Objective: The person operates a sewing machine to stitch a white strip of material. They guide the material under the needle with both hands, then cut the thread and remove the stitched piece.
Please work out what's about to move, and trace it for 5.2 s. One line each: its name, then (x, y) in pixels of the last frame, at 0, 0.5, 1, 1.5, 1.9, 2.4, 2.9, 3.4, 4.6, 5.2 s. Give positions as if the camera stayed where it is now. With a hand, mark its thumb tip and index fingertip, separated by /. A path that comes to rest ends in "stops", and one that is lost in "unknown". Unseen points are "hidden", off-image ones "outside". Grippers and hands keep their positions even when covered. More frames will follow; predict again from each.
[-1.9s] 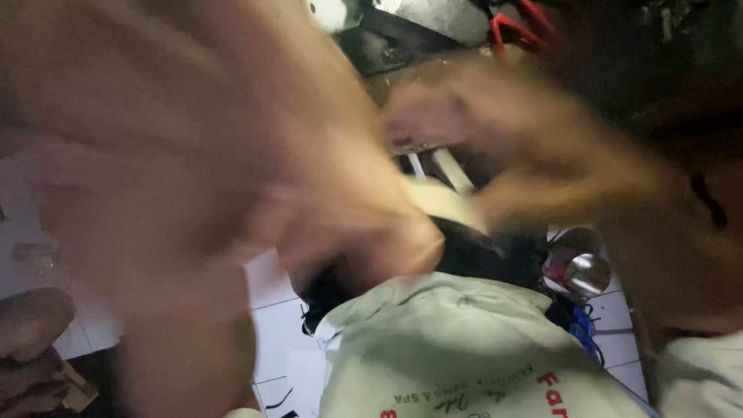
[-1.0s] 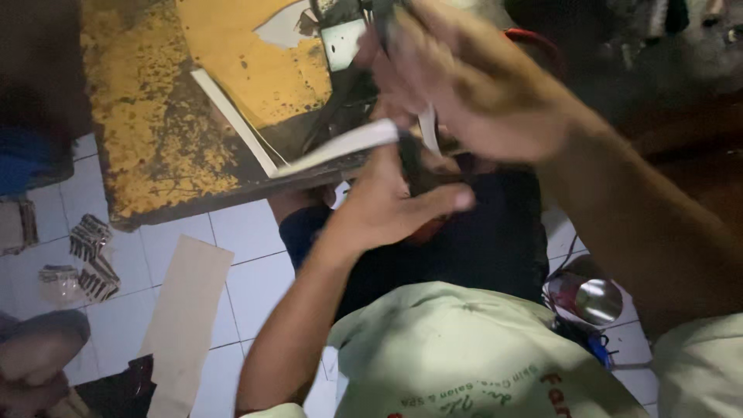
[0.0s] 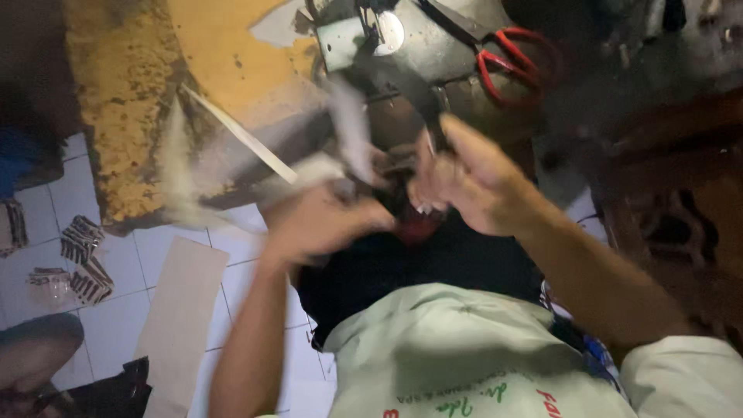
long white strip with black backing: (331, 165) (303, 175) (231, 159) (228, 157) (400, 172) (359, 202) (387, 180) (388, 146) (382, 97) (379, 104)
left hand: (365, 196)/(357, 166) outside outside/(320, 1) outside/(331, 14) (336, 33)/(314, 43) (426, 286)/(422, 277) (443, 292)/(436, 281) (351, 119)/(353, 107) (385, 105)/(374, 74) (383, 110)/(369, 81)
right hand: (445, 155)/(435, 166) (376, 242)/(374, 195) (459, 182)/(454, 192) (463, 174)/(448, 164) (456, 208)/(441, 193) (449, 174)/(460, 169) (387, 158)/(417, 113) (404, 131)/(409, 100) (419, 144)/(416, 122) (401, 105)/(386, 83)

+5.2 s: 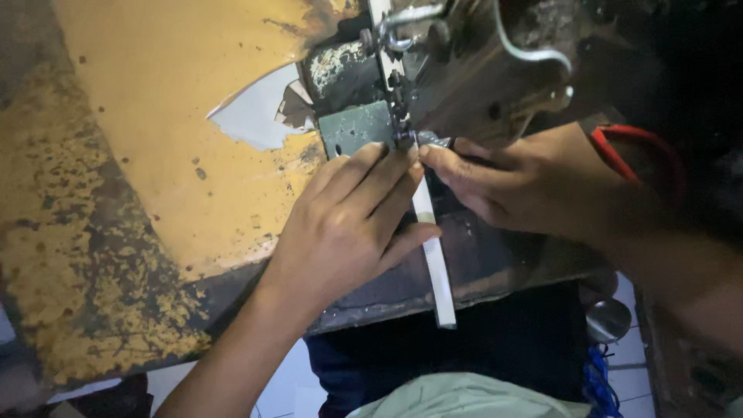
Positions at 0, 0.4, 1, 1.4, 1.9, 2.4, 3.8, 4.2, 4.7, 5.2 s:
long white strip with black backing: (423, 200) (421, 189) (426, 187) (427, 189) (425, 189) (423, 182) (424, 180) (424, 182) (422, 181) (422, 189)
left hand: (437, 231)/(410, 172) (432, 228)/(407, 164) (443, 248)/(414, 211) (435, 244)/(415, 212) (433, 243)/(415, 214) (431, 241)/(418, 213) (428, 232)/(415, 215) (426, 223)/(416, 195) (428, 248)/(422, 206) (435, 246)/(416, 184)
right hand: (450, 182)/(431, 154) (454, 174)/(425, 150) (465, 188)/(434, 155) (458, 181)/(429, 155) (449, 182)/(426, 154) (456, 182)/(427, 153) (453, 185)/(421, 147) (460, 183)/(430, 155) stops

